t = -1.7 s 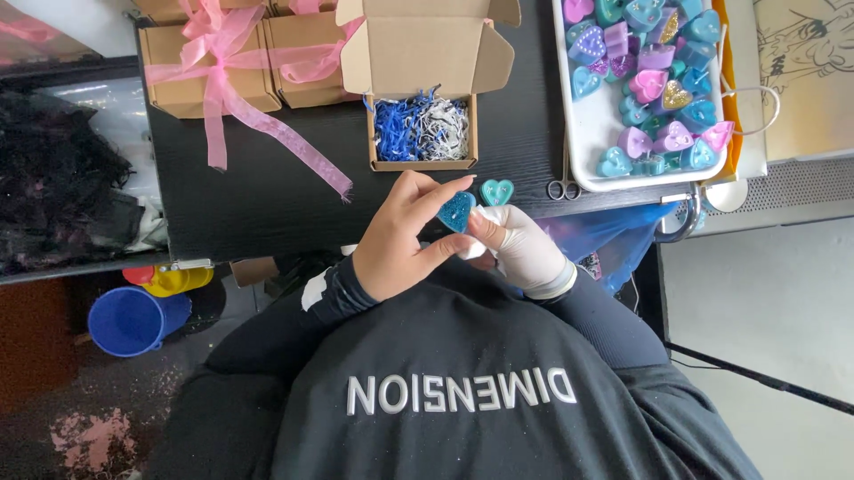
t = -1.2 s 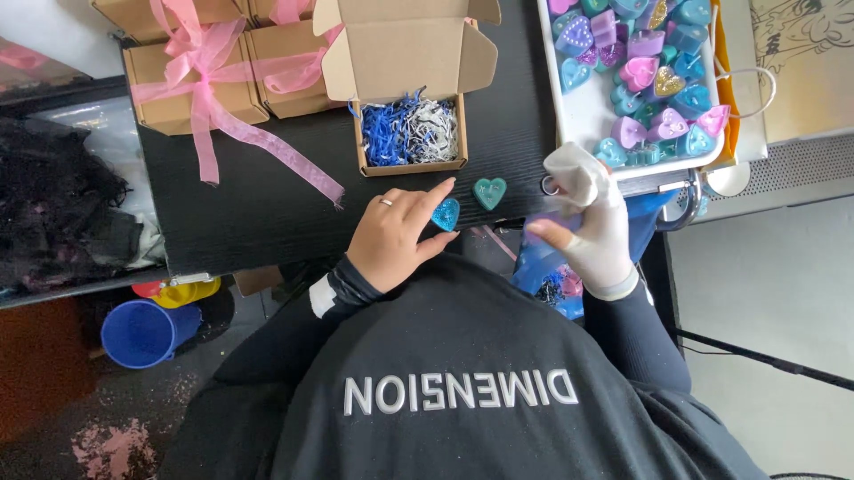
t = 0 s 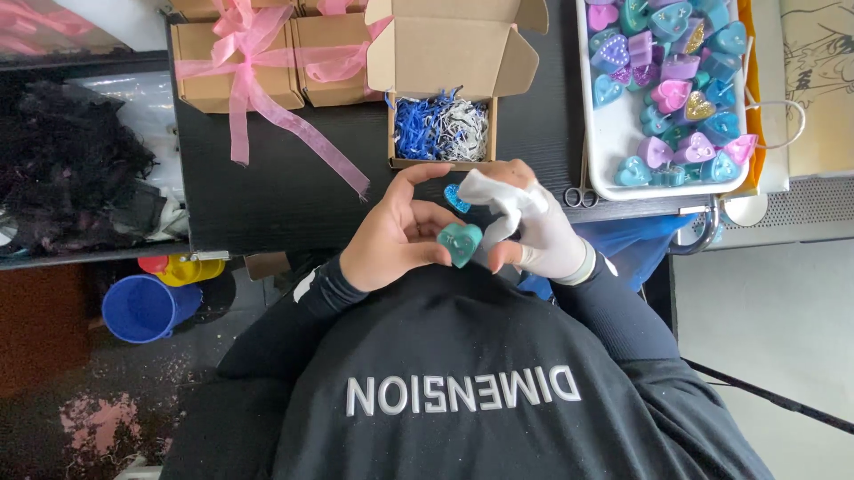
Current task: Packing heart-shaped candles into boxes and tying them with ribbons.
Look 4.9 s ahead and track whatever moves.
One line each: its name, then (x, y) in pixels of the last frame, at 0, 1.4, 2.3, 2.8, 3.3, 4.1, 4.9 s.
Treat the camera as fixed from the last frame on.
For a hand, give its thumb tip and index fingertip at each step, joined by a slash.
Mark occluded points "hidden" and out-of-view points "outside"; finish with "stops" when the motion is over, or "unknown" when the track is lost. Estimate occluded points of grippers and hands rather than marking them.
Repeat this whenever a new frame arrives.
teal green heart candle: (459, 243) (477, 236) (485, 236) (447, 235) (425, 210) (452, 195) (452, 195)
white wiping cloth: (500, 203) (493, 213) (489, 253) (483, 248) (546, 141) (567, 110) (567, 110)
left hand: (450, 253)/(443, 169) (473, 259)/(494, 214) (485, 278)/(503, 212) (469, 272)/(463, 209) (440, 234)/(422, 190) (398, 208)/(380, 178) (192, 215)/(180, 213)
right hand: (481, 279)/(476, 186) (516, 236)/(468, 195) (511, 242)/(447, 226) (493, 246)/(481, 268) (541, 146)/(571, 130) (553, 165)/(564, 144) (572, 154)/(565, 147)

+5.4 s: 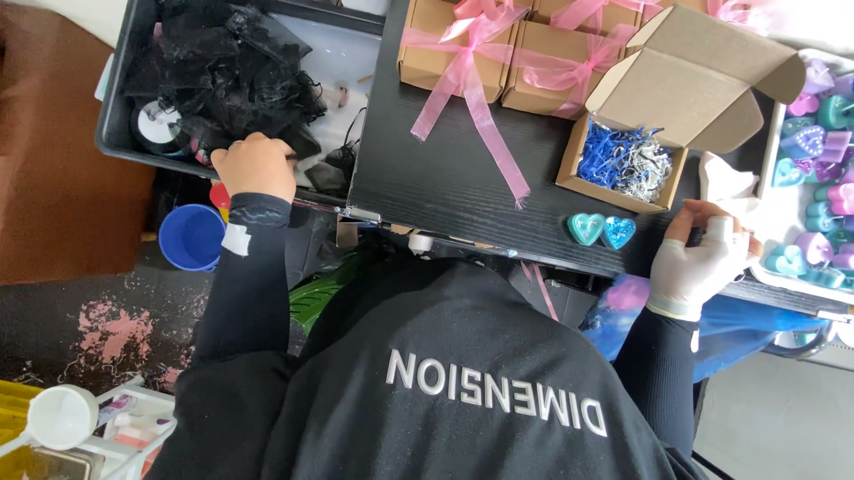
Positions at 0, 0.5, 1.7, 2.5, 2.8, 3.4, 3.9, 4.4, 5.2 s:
teal green heart candle: (586, 228) (586, 228) hidden hidden (577, 220) (589, 212) (554, 232) (568, 225) (531, 211)
black organza drawstring bag: hidden (301, 109) (555, 262) (523, 254) (516, 216) (515, 198) stops
black organza drawstring bag: hidden hidden (423, 175) hidden hidden (469, 138) stops
left hand: (290, 159)/(289, 157) (285, 101)/(290, 119) (430, 182)/(413, 151) (522, 281)/(553, 229) (531, 254)/(532, 196) (527, 230)/(525, 175) (526, 224)/(526, 172) (523, 223)/(532, 177) (523, 224)/(520, 174)
right hand: (686, 227)/(684, 218) (695, 228)/(690, 219) (565, 248)/(557, 236) (552, 261)/(597, 225) (571, 247)/(578, 206) (556, 235)/(586, 191) (539, 256)/(547, 215) (545, 248)/(568, 201) (507, 228)/(539, 172)

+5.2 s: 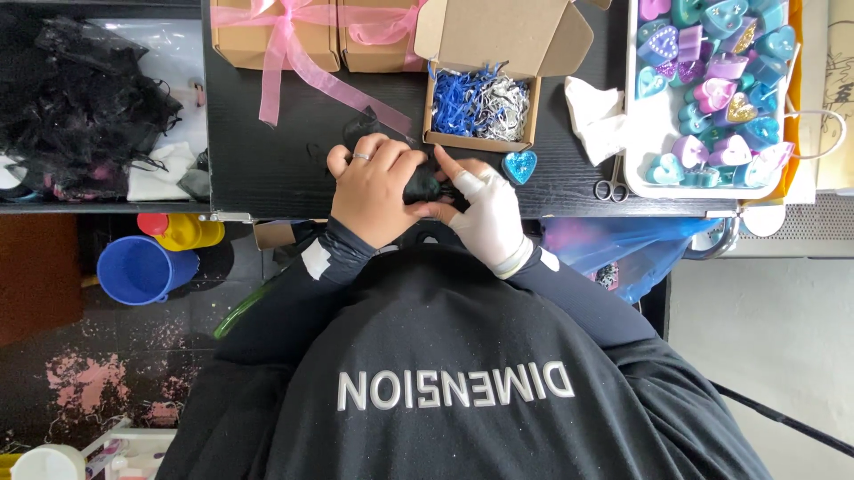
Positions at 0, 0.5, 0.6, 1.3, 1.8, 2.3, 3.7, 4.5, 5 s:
teal green heart candle: (439, 195) (410, 194) (405, 199) (418, 206) (420, 208) (418, 212) (466, 202) (486, 84) (487, 102)
black organza drawstring bag: (423, 184) (424, 181) (424, 184) (430, 184) (427, 197) (421, 196) (469, 189) (484, 87) (488, 102)
black organza drawstring bag: (363, 129) (374, 126) (378, 133) (372, 134) (360, 154) hidden hidden (375, 44) (377, 51)
left hand: (439, 206)/(420, 158) (447, 205)/(439, 132) (443, 205)/(444, 148) (417, 158)/(415, 140) (380, 135)/(370, 117) (397, 145)/(390, 133) (484, 218)/(454, 170) (488, 116)/(453, 60) (481, 133)/(459, 83)
right hand: (422, 216)/(435, 153) (448, 188)/(444, 143) (458, 186)/(445, 155) (462, 195)/(462, 153) (493, 219)/(485, 167) (437, 195)/(447, 145) (492, 156)/(498, 141) (476, 140)/(491, 86) (482, 146)/(493, 121)

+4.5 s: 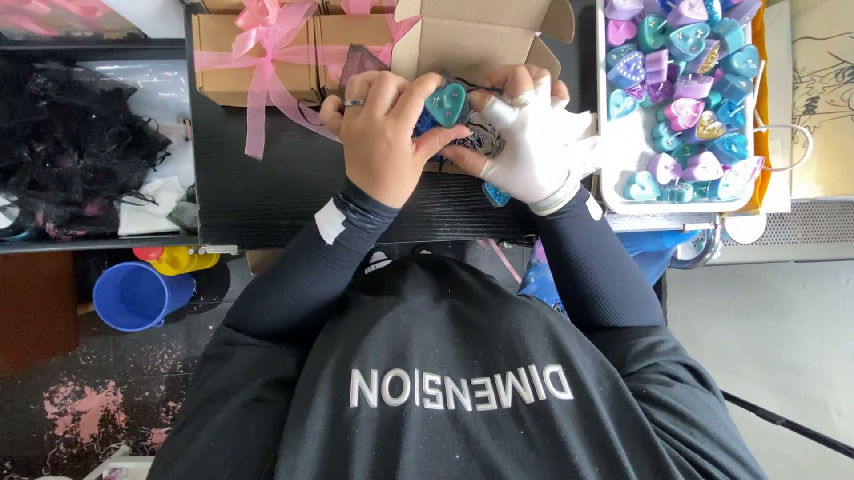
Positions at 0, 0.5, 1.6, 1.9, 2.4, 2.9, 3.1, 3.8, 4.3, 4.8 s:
blue glitter heart candle: (495, 195) (495, 195) (495, 195) (495, 195) (529, 209) (513, 201) (496, 224) (487, 204) (487, 222) (493, 225)
teal green heart candle: (447, 104) (452, 123) (455, 136) (449, 117) stops
black organza drawstring bag: (450, 107) (456, 122) (457, 135) (449, 120) stops
black organza drawstring bag: (360, 67) (364, 73) (362, 72) (361, 78) (358, 177) (412, 186) (419, 185) (425, 181) (445, 231) (442, 239)
left hand: (470, 131)/(434, 80) (466, 147)/(442, 101) (459, 169)/(447, 115) (455, 174)/(446, 113) (367, 188)/(335, 139) (393, 177)/(387, 166) (397, 175)/(383, 178) (391, 182)/(371, 172) (452, 256)/(449, 174) (453, 270)/(471, 192)
right hand: (460, 154)/(472, 103) (467, 160)/(476, 135) (499, 205)/(530, 154) (488, 221)/(520, 165) (502, 223)/(518, 175) (484, 214)/(489, 180) (476, 235)/(465, 200) (448, 205)/(459, 203) (449, 237)/(467, 226) (457, 260)/(463, 231)

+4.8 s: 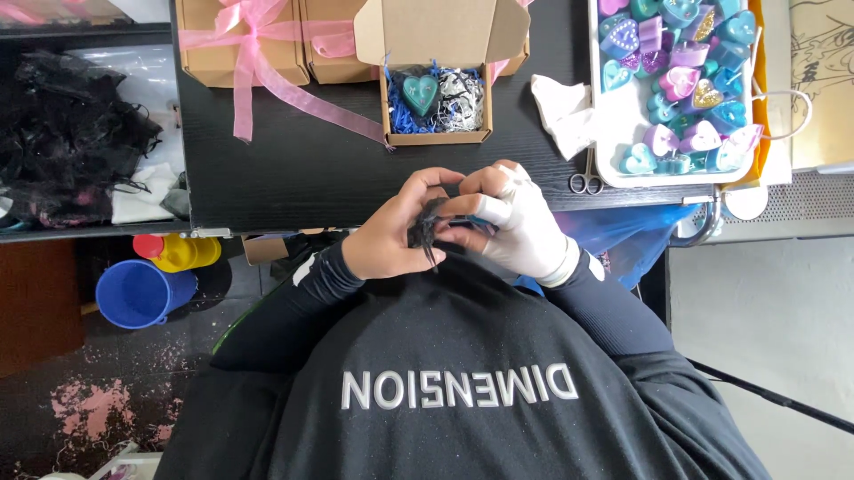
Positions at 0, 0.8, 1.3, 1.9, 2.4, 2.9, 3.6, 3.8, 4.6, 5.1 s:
blue glitter heart candle: (473, 210) (475, 214) hidden hidden (499, 196) (484, 183) (445, 186) (445, 185) (450, 177) (447, 187)
black organza drawstring bag: (428, 227) (430, 221) (432, 196) (438, 192) (452, 190) (453, 185) (451, 196) (450, 197) (434, 207) (433, 219)
left hand: (441, 258)/(457, 178) (441, 245)/(456, 152) (430, 214)/(454, 136) (442, 216)/(457, 135) (450, 213)/(465, 136) (450, 210)/(463, 133) (448, 205)/(460, 131) (450, 208)/(457, 130) (434, 168)/(441, 154) (430, 168)/(432, 151)
right hand: (445, 248)/(448, 218) (446, 225)/(444, 203) (453, 203)/(447, 187) (459, 204)/(458, 180) (488, 228)/(490, 181) (484, 204)/(478, 164) (440, 220)/(464, 165) (432, 219)/(456, 181) (461, 194)/(474, 190) (465, 195)/(476, 194)

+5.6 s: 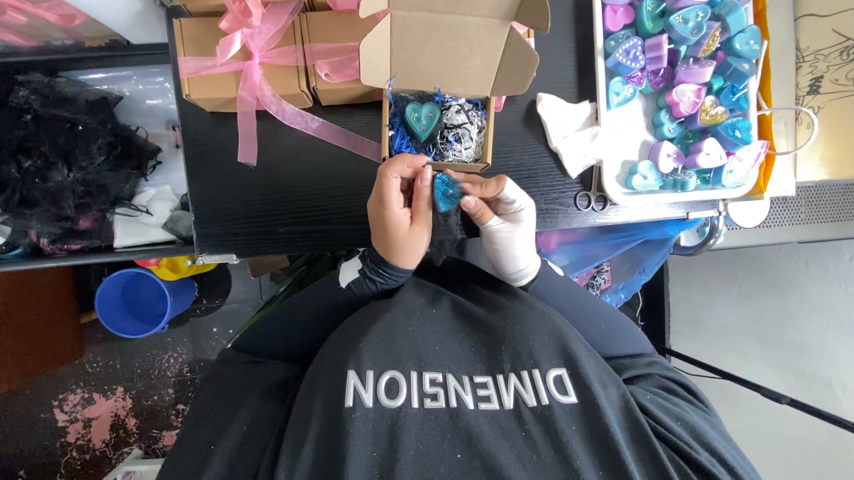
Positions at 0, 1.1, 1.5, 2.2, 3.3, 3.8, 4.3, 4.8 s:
blue glitter heart candle: (447, 193) (464, 181) (465, 180) (462, 187) (459, 190) (457, 186) (464, 196) (461, 208)
black organza drawstring bag: (448, 224) (460, 214) (465, 221) (467, 224) (454, 233) (452, 235) (464, 237) (463, 238)
left hand: (426, 173)/(420, 162) (450, 187)/(448, 152) (456, 193)/(462, 156) (444, 195)/(445, 152) (444, 199)/(441, 164) (443, 198)/(440, 167) (442, 202)/(444, 167) (445, 207)/(455, 174)
right hand: (463, 200)/(466, 189) (481, 177)/(484, 174) (481, 181)/(481, 182) (482, 177)/(485, 175) (487, 214)/(508, 211) (487, 209)/(500, 209) (484, 202)/(499, 200) (478, 206)/(494, 200)

